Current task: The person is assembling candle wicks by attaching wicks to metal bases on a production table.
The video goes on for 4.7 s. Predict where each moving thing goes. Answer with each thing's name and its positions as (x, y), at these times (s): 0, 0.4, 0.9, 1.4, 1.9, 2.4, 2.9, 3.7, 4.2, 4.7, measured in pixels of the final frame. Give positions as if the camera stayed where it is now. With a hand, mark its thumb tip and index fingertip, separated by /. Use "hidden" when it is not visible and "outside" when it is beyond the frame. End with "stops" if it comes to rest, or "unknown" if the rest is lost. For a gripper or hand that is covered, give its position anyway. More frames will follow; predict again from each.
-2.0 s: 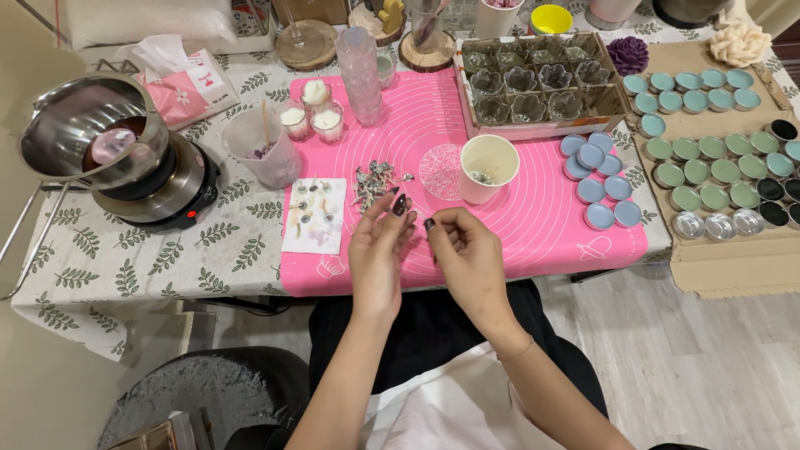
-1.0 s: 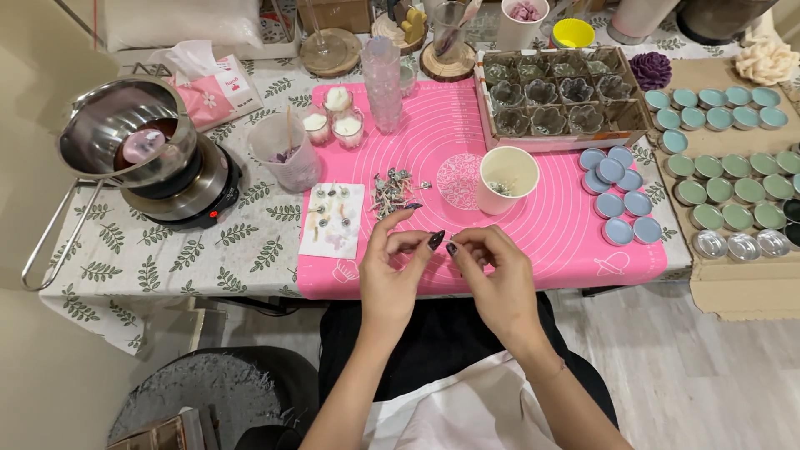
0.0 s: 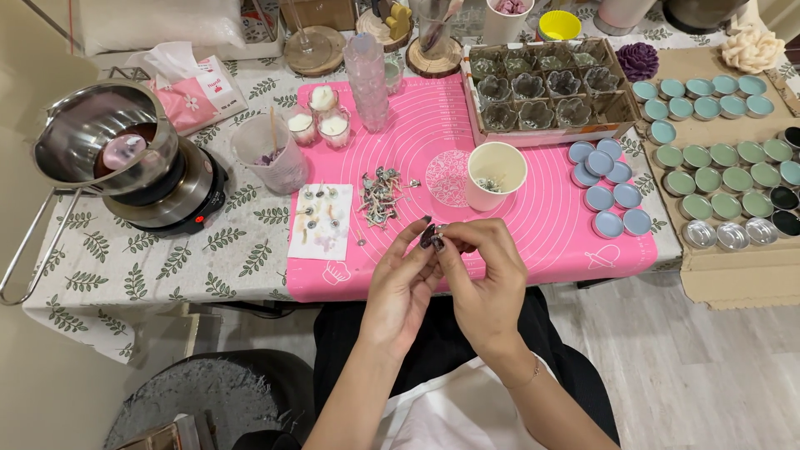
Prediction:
small round metal wick base: (436, 233) (434, 236) (426, 249) (433, 243) (440, 236) (445, 238) (427, 238) (424, 237) (422, 236) hidden
short white candle wick: (444, 234) hidden hidden hidden hidden hidden (438, 235) hidden hidden (463, 248)
left hand: (423, 245)/(426, 224) (426, 246)/(400, 232) (418, 242)/(401, 223) (414, 243)/(394, 215) (424, 241)/(407, 216) (431, 243)/(407, 220) (405, 236)/(376, 213) (420, 245)/(399, 213) (426, 249)/(401, 229) (424, 241)/(413, 206)
right hand: (442, 243)/(447, 231) (442, 245)/(440, 235) (443, 247)/(440, 241) (451, 242)/(446, 238) (454, 241)/(446, 238) (462, 236)/(450, 241) (458, 240)/(451, 238) (450, 245)/(439, 246) (439, 259)/(434, 255) (470, 257)/(467, 252)

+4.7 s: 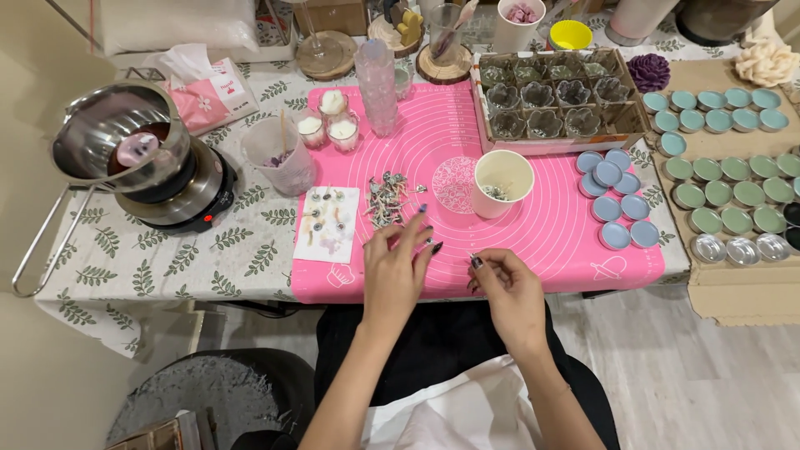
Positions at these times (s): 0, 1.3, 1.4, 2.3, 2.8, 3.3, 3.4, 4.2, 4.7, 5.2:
small round metal wick base: hidden hidden (427, 251) (437, 250) (442, 254) (445, 253) (446, 253) hidden hidden hidden
short white candle wick: (471, 255) (467, 258) (458, 257) (446, 257) (448, 258) (451, 256) (452, 256) hidden hidden hidden
left hand: (432, 247)/(423, 212) (415, 256)/(400, 229) (417, 250)/(403, 225) (424, 251)/(423, 228) (427, 253)/(424, 227) (430, 256)/(426, 228) (428, 258)/(427, 227) (437, 267)/(430, 230) (446, 270)/(432, 230) (433, 247)/(424, 219)
right hand: (478, 264)/(474, 259) (476, 266)/(471, 261) (470, 267)/(464, 260) (456, 266)/(456, 263) (451, 264)/(456, 261) (453, 262)/(462, 257) (452, 262)/(461, 256) (451, 259)/(461, 252) (457, 258)/(461, 249) (462, 259)/(459, 253)

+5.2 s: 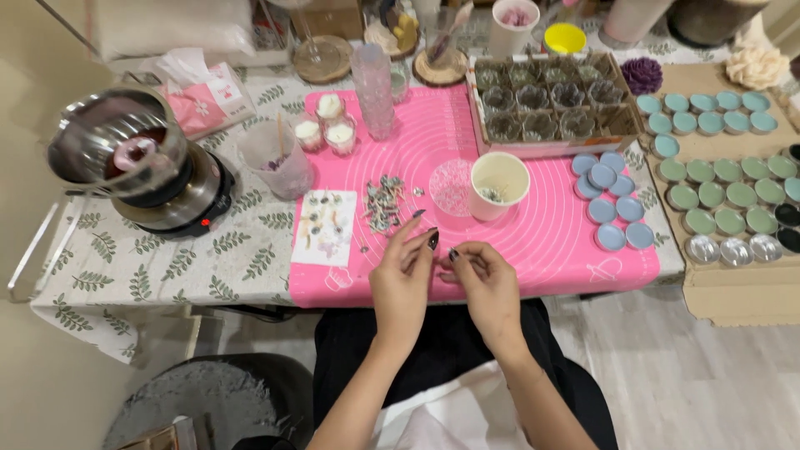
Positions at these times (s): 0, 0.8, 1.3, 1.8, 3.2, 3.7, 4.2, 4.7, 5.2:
left hand: (429, 245)/(419, 217) (430, 244)/(411, 207) (408, 240)/(389, 209) (419, 240)/(411, 209) (398, 235)/(368, 197) (381, 252)/(374, 228) (398, 247)/(384, 219) (419, 247)/(421, 229) (443, 263)/(415, 215)
right hand: (457, 258)/(454, 251) (451, 247)/(441, 245) (434, 246)/(425, 242) (436, 239)/(425, 237) (426, 241)/(415, 241) (415, 254)/(405, 249) (430, 262)/(423, 247) (462, 269)/(455, 258) (486, 263)/(478, 259)

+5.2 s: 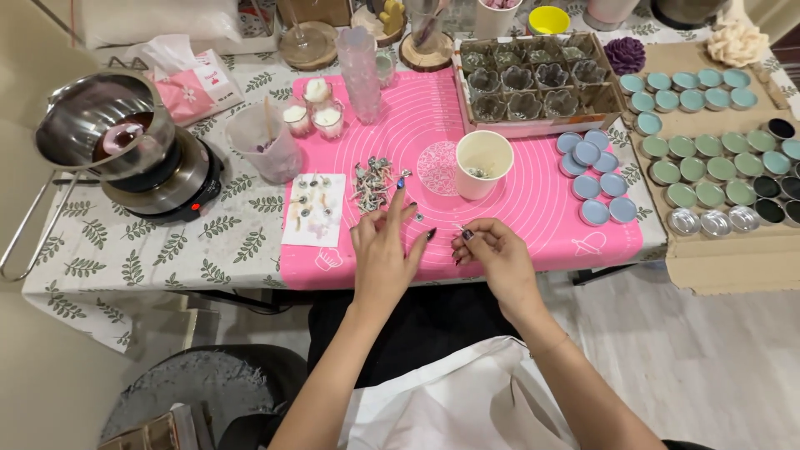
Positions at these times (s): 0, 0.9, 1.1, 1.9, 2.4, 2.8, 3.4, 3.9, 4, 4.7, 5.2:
small round metal wick base: (419, 217) hidden hidden (427, 235) (434, 230) (438, 231) (434, 231) (392, 210) (385, 206) (343, 185) (376, 179)
short white candle wick: (459, 228) (456, 228) (457, 228) (442, 238) (449, 237) (447, 237) (453, 237) hidden hidden hidden hidden
left hand: (428, 235)/(399, 186) (422, 265)/(403, 223) (415, 266)/(405, 233) (415, 234)/(403, 206) (421, 236)/(411, 207) (425, 242)/(413, 209) (414, 235)/(410, 211) (337, 236)/(346, 218) (319, 233)/(322, 216) (322, 194)/(332, 178) (361, 183)/(367, 173)
right hand: (471, 235)/(463, 232) (467, 235)/(460, 232) (467, 233)/(460, 229) (457, 250)/(450, 235) (464, 250)/(464, 237) (459, 247)/(462, 236) (473, 242)/(470, 230) (407, 211)/(406, 199) (394, 215)/(392, 195) outside outside

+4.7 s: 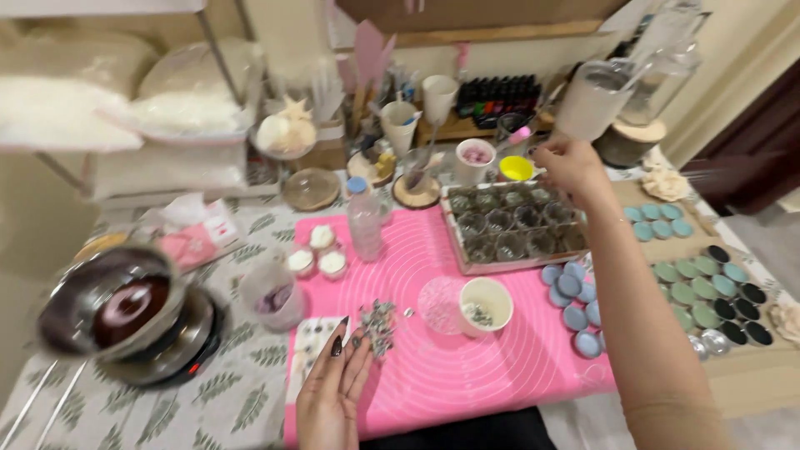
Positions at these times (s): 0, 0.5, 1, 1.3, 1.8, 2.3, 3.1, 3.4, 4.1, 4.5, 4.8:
small round metal wick base: (356, 342) (381, 321) (429, 272) (404, 308) (417, 328) (420, 337) (427, 344) (426, 349) (435, 338) (427, 317) (429, 335)
black curved tweezers: hidden hidden (574, 95) (562, 88) (548, 111) (540, 123) (547, 96) (547, 96) (547, 97) (497, 279) (475, 354)
left hand: (335, 354)/(342, 332) (367, 325)/(370, 311) (407, 269)/(415, 261) (380, 307)/(389, 299) (393, 324)/(403, 316) (394, 334)/(405, 324) (403, 335)/(414, 328) (402, 337)/(413, 333) (416, 330)/(426, 325) (403, 320)/(413, 305) (404, 342)/(410, 320)
right hand: (536, 153)/(540, 152) (521, 119)/(529, 122) (590, 88)/(586, 94) (574, 83)/(571, 85) (564, 102)/(560, 103) (551, 134)/(548, 129) (568, 100)/(564, 88) (557, 121)/(554, 111) (546, 107)/(551, 99) (517, 283)/(506, 272) (479, 370)/(475, 347)

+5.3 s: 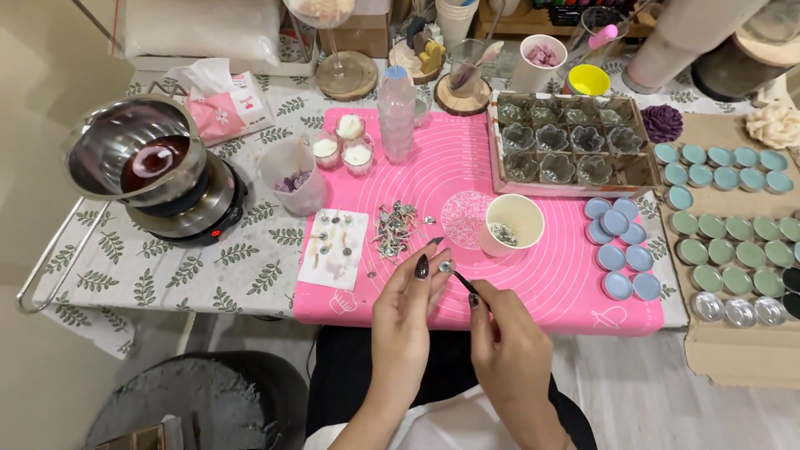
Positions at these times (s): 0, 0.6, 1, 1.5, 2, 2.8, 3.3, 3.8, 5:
small round metal wick base: (445, 266) (450, 263) (452, 267) (446, 281) (452, 292) (478, 311) (499, 315) (491, 329) (484, 291)
black curved tweezers: (466, 284) (464, 286) (460, 284) (453, 320) (456, 329) (472, 346) (478, 351) (484, 356) (487, 329)
left hand: (420, 272)/(432, 249) (454, 301)/(433, 256) (438, 269)/(448, 260) (446, 295)/(443, 261) (454, 307)/(452, 280) (474, 334)/(476, 296) (495, 341)/(495, 302) (482, 335)/(476, 312) (476, 308)/(474, 280)
right hand: (478, 302)/(478, 285) (471, 298)/(470, 282) (464, 300)/(456, 283) (460, 316)/(442, 315) (467, 325)/(441, 306) (483, 336)/(466, 338) (501, 342)/(475, 344) (497, 352)/(483, 364) (494, 324)/(477, 312)

